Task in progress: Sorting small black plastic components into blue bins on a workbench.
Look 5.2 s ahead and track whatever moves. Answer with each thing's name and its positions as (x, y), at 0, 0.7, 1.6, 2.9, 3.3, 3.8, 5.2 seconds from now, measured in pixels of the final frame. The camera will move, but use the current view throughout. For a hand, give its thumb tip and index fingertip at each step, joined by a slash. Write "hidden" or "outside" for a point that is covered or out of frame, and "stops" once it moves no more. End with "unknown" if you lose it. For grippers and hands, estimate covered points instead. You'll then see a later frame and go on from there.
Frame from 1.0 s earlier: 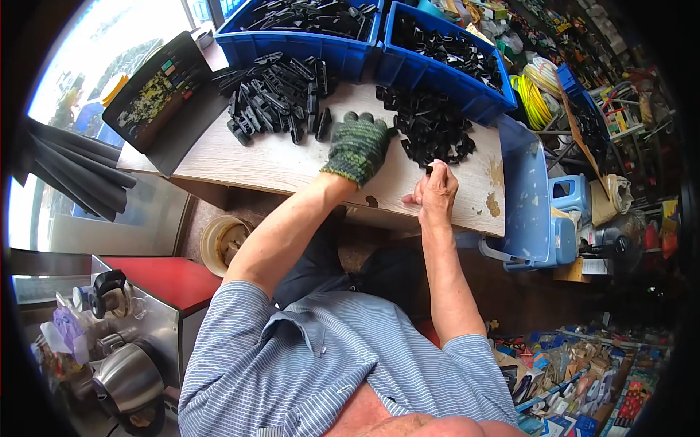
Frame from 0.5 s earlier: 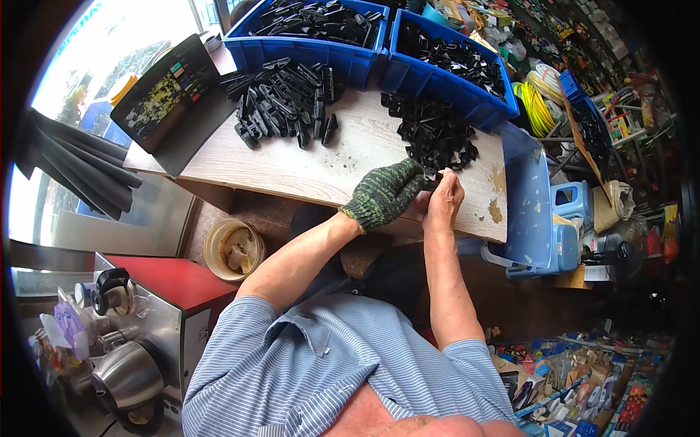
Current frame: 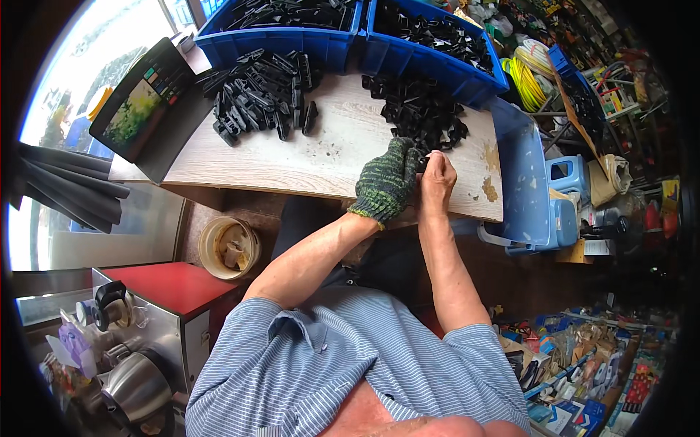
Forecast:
long black plastic clip body: (421, 164) (441, 164) hidden hidden hidden hidden hidden
small black plastic clip piece: (427, 160) (451, 163) hidden hidden hidden hidden hidden
long black plastic clip body: (310, 117) hidden (348, 128) (338, 131) (338, 131) hidden (413, 175)
small black plastic clip piece: hidden hidden (438, 153) (432, 153) (427, 157) (418, 165) (421, 167)
left hand: (414, 163)/(409, 151) (331, 123)/(322, 106) (341, 132)/(343, 124) (388, 164)/(384, 141) (414, 171)/(410, 158) (378, 148)/(367, 129) (404, 166)/(404, 162)
right hand: (436, 151)/(427, 167) (461, 155)/(450, 165) (423, 151)/(432, 146) (429, 152)/(433, 161) (419, 156)/(419, 167) (423, 153)/(417, 172) (435, 162)/(424, 177)

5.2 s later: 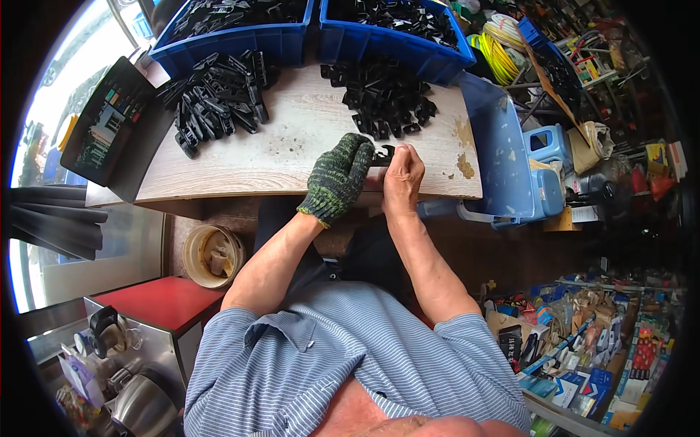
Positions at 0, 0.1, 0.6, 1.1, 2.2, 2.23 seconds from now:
long black plastic clip body: (377, 161) (377, 161) (380, 159) (377, 162) (388, 157) (396, 156)
small black plastic clip piece: (387, 151) (387, 151) (384, 153) (386, 153) (400, 155) (408, 154)
left hand: (368, 153)/(368, 148) (364, 150)/(365, 146) (372, 154)/(371, 142) (366, 147)/(366, 139) (364, 143)/(367, 129) (358, 136)/(361, 122)
right hand: (401, 144)/(392, 161) (400, 144)/(392, 161) (399, 144)/(394, 163) (400, 146)/(393, 164) (410, 145)/(404, 162) (416, 145)/(410, 163)

